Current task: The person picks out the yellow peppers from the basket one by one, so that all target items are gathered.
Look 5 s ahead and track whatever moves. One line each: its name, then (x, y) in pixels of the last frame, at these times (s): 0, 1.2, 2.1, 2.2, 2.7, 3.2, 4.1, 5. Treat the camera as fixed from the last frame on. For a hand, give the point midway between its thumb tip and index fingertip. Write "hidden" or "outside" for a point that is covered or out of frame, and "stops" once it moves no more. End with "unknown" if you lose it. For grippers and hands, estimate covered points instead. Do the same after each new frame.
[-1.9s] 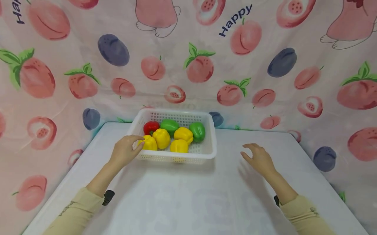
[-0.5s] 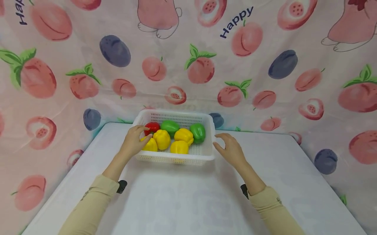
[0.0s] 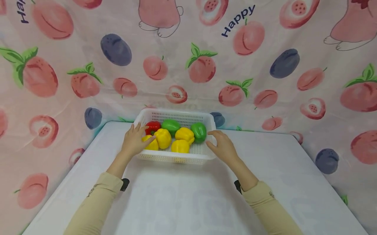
right hand: (207, 138) (188, 141) (177, 142) (177, 142) (176, 143) (175, 144) (174, 146) (172, 142)

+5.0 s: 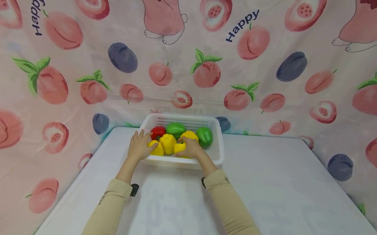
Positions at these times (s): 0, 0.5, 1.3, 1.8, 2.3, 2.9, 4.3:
yellow bell pepper: (181, 150) (181, 145) (180, 141) (182, 138) (188, 138) (192, 141) (214, 144)
right hand: (177, 147) (178, 140) (180, 137) (181, 133) (185, 133) (191, 136) (212, 138)

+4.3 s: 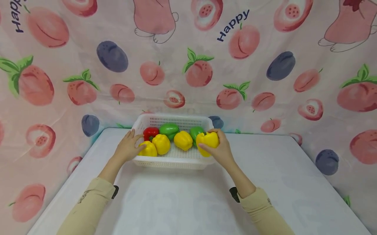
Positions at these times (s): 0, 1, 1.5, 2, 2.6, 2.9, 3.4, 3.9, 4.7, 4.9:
yellow bell pepper: (207, 144) (219, 143) (226, 141) (231, 135) (227, 134) (226, 135) (227, 136) (224, 138) stops
right hand: (205, 137) (220, 137) (228, 134) (230, 129) (226, 128) (225, 129) (226, 131) (223, 133) stops

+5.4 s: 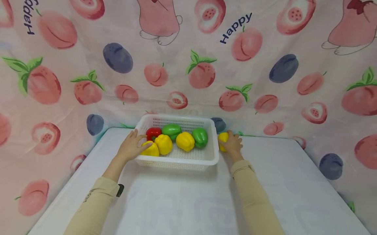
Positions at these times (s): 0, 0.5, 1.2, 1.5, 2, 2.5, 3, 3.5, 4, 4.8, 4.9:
right hand: (224, 135) (227, 134) (228, 130) (228, 128) (223, 124) (212, 123) (199, 128) (191, 132) (187, 136) (183, 136) (182, 136)

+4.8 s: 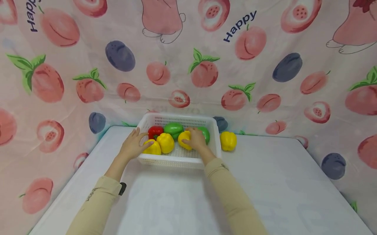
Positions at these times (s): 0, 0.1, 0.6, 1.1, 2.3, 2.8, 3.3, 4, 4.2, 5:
yellow bell pepper: (186, 140) (186, 140) (186, 141) (184, 144) (184, 141) (187, 138) (189, 137) (200, 139) (203, 140) (223, 143)
right hand: (185, 135) (184, 135) (183, 137) (182, 140) (183, 135) (186, 133) (189, 132) (199, 135) (203, 136) (225, 138)

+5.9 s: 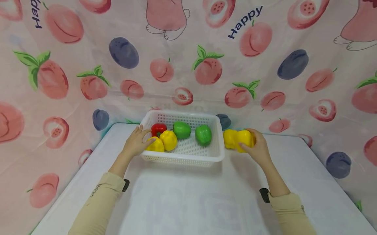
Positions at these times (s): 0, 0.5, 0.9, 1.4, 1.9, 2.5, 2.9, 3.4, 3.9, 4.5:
right hand: (244, 136) (248, 136) (250, 135) (252, 134) (249, 136) stops

